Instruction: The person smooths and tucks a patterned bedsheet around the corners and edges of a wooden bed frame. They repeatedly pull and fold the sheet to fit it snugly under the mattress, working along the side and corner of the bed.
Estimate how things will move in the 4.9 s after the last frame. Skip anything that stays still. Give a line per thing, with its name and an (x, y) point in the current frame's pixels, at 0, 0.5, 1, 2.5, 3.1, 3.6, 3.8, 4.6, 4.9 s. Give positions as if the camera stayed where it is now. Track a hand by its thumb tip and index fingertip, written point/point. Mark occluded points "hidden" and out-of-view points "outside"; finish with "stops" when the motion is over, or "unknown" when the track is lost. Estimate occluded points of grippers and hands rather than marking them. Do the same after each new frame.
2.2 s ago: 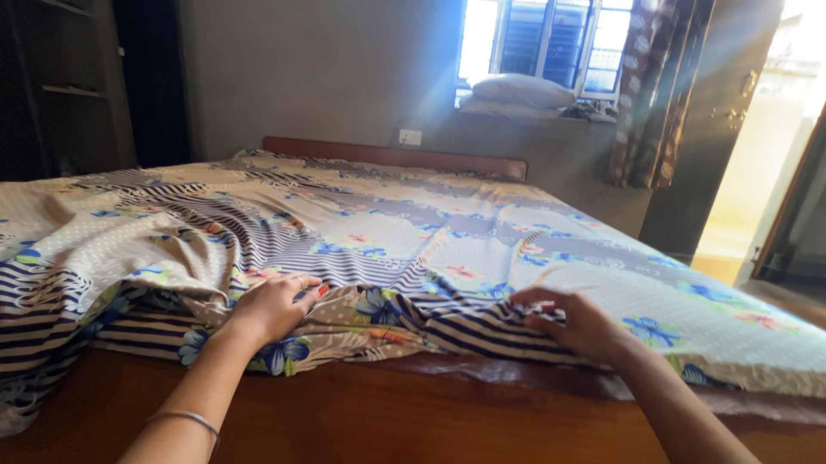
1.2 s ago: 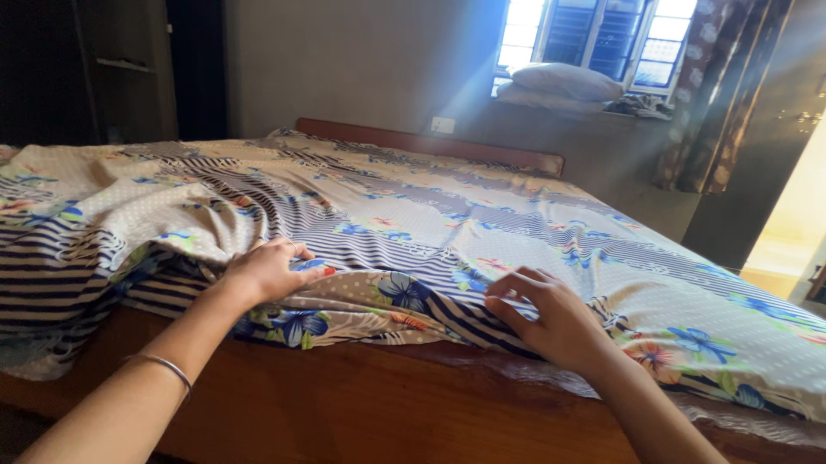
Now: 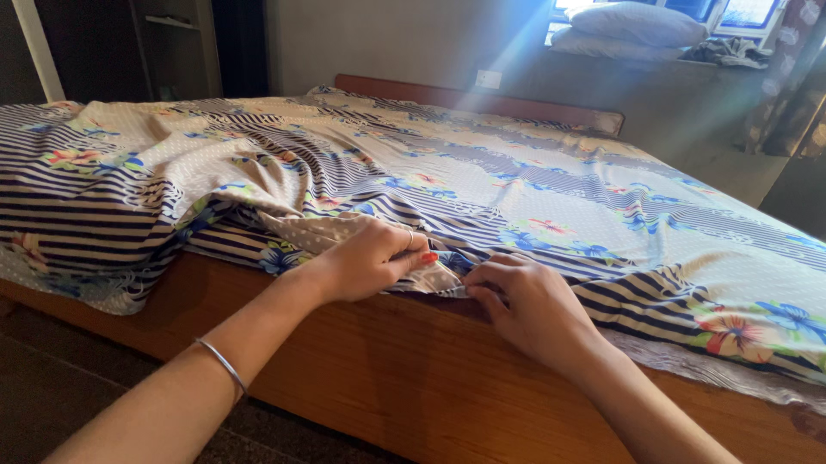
floral and striped bedsheet: (400, 193) (400, 198) (415, 196) (436, 199) (439, 197) (452, 194) (456, 194) (408, 182) (404, 182)
left hand: (434, 263)/(411, 270) (441, 288)/(450, 277) (472, 259)/(438, 281) (534, 304)/(512, 305) (542, 318)/(538, 308) (529, 294)/(524, 294) (497, 313)/(490, 282) (477, 351)/(460, 290) (474, 330)/(460, 287)
right hand: (474, 293)/(468, 284) (464, 303)/(457, 282) (455, 329)/(473, 286) (596, 315)/(586, 308) (570, 317)/(601, 335) (585, 306)/(595, 307) (520, 340)/(528, 288) (469, 331)/(472, 295) (477, 327)/(476, 289)

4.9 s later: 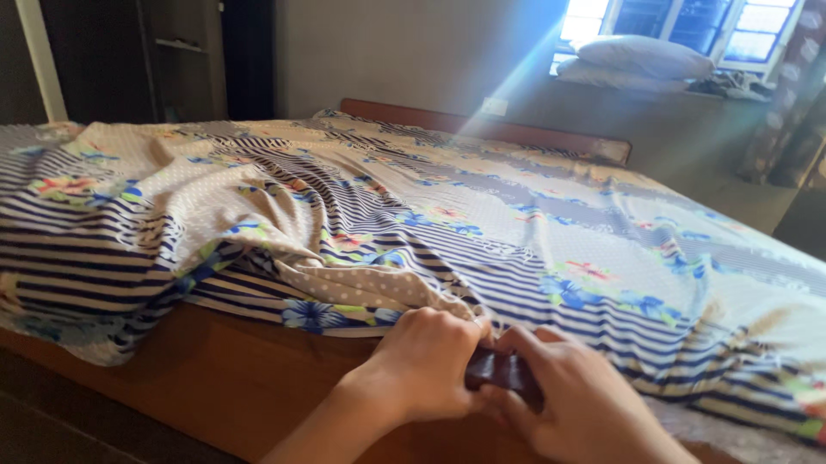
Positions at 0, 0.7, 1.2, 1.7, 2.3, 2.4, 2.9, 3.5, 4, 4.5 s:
floral and striped bedsheet: (419, 226) (371, 225) (340, 216) (393, 221) (436, 244) (434, 247) (390, 249) (376, 242) (369, 235) (352, 234)
left hand: (494, 399)/(478, 346) (433, 370)/(436, 333) (414, 387)/(408, 350) (428, 367)/(410, 299) (444, 381)/(425, 333) (444, 389)/(418, 335) (450, 388)/(428, 348) (411, 371)/(400, 309) (391, 368)/(382, 315) (359, 357)/(360, 304)
right hand: (498, 397)/(497, 350) (440, 389)/(449, 330) (402, 438)/(429, 379) (434, 374)/(454, 311) (446, 397)/(469, 342) (445, 397)/(467, 327) (450, 408)/(456, 344) (430, 401)/(456, 332) (386, 391)/(407, 318) (345, 380)/(386, 316)

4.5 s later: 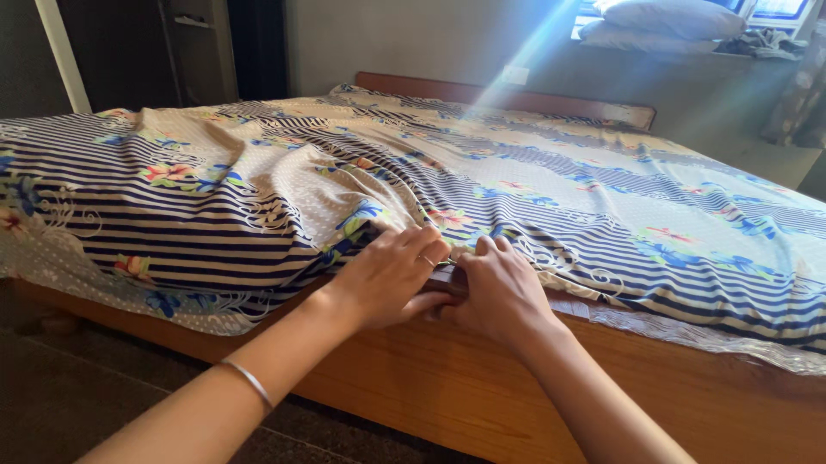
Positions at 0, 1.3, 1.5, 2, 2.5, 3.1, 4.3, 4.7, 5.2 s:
floral and striped bedsheet: (426, 193) (425, 197) (426, 201) (423, 196) (373, 175) (352, 180) (425, 178) (422, 187) (421, 185)
left hand: (442, 297)/(437, 254) (425, 297)/(395, 251) (427, 294)/(384, 267) (403, 286)/(395, 250) (278, 201)/(253, 187) (257, 196)/(246, 198) (214, 184)/(208, 182) (352, 175)/(311, 172) (342, 188)/(336, 188)
right hand: (432, 316)/(458, 263) (440, 310)/(452, 262) (421, 319)/(427, 256) (400, 313)/(424, 272) (361, 205)/(377, 194) (300, 208)/(324, 195) (416, 194)/(427, 185) (422, 187)/(441, 193) (430, 201)/(436, 192)

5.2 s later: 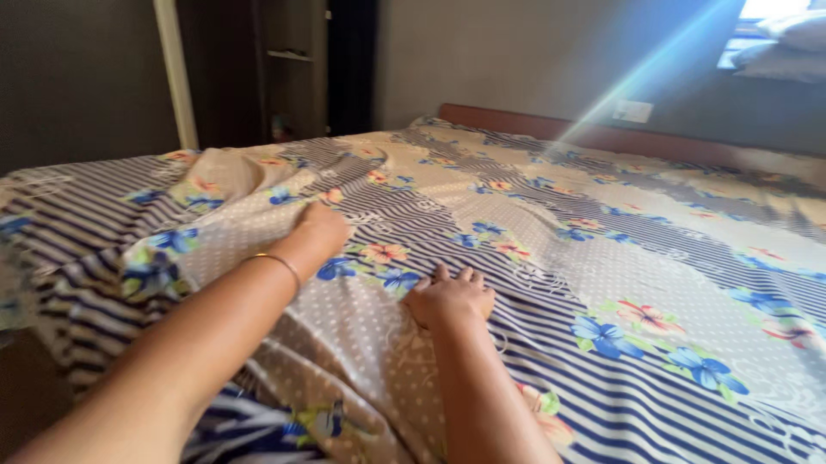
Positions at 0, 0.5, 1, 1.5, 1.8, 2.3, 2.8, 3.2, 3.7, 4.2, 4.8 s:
floral and striped bedsheet: (432, 251) (387, 254) (345, 225) (355, 232) (342, 239) (348, 250) (335, 238) (360, 259) (318, 257) (243, 236) (203, 219)
left hand: (338, 241)/(335, 240) (246, 230)/(213, 201) (227, 212)/(230, 222) (241, 204)/(240, 210) (241, 201)/(212, 185) (209, 195)/(210, 192) (190, 191)/(169, 186) (155, 185)/(157, 187) (212, 243)/(210, 234) (207, 223)/(219, 222) (171, 264)/(187, 256)
right hand: (426, 281)/(445, 267) (530, 326)/(559, 311) (305, 260)/(342, 250) (267, 307)/(304, 276) (401, 355)/(438, 328) (371, 371)/(410, 346) (319, 321)/(360, 308) (334, 319)/(375, 310) (334, 323)/(378, 305) (281, 325)/(317, 307) (256, 306)/(277, 307)

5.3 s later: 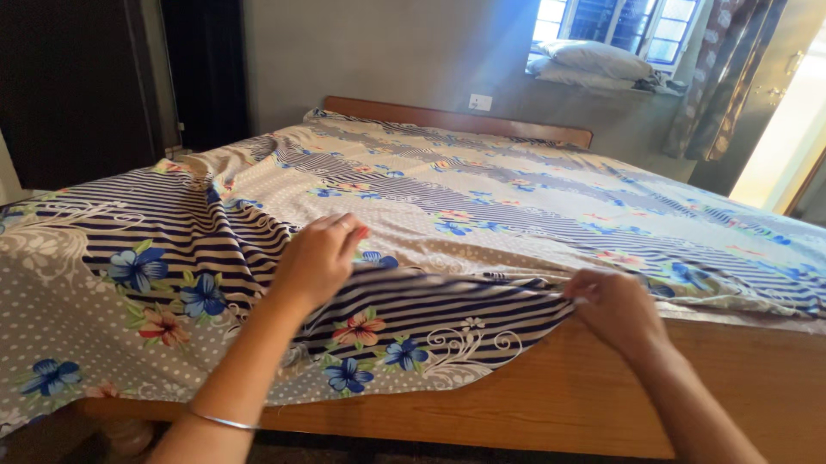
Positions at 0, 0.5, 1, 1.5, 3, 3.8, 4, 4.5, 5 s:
floral and striped bedsheet: (394, 226) (410, 234) (405, 227) (412, 230) (422, 234) (413, 237) (417, 237) (416, 226) (409, 225)
left hand: (370, 230)/(365, 234) (594, 342)/(575, 324) (509, 288)/(506, 282) (524, 289)/(502, 300) (505, 292)/(525, 270) (519, 307)/(508, 292) (513, 299)/(498, 297) (504, 289)/(493, 296) (464, 276)/(448, 285)
right hand: (578, 292)/(566, 288) (575, 293)/(564, 282) (563, 284)/(550, 282) (540, 288)/(540, 286) (538, 295)/(540, 291) (527, 285)/(515, 281) (519, 286)/(508, 283) (552, 257)/(542, 259) (477, 294)/(496, 302)

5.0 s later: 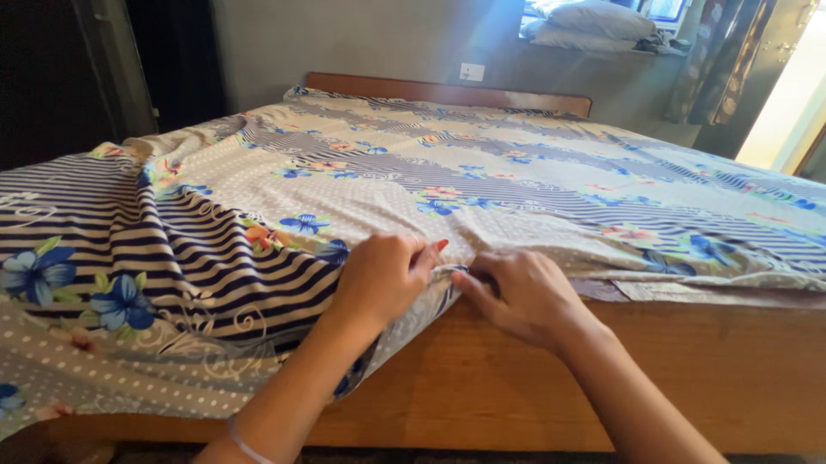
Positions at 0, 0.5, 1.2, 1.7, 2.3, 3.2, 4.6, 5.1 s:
floral and striped bedsheet: (381, 200) (364, 194) (370, 203) (380, 204) (371, 202) (367, 200) (359, 200) (303, 194)
left hand: (446, 257)/(428, 268) (433, 264)/(435, 261) (470, 313)/(455, 240) (420, 280)/(439, 261) (450, 269)/(434, 263) (437, 262)/(439, 248) (325, 224)/(321, 209) (162, 204)/(144, 202)
right hand: (461, 278)/(484, 285) (502, 288)/(482, 261) (471, 263)/(471, 241) (487, 263)/(469, 250) (463, 269)/(460, 260) (451, 256)/(453, 260) (425, 250)/(446, 261) (321, 234)/(342, 225)

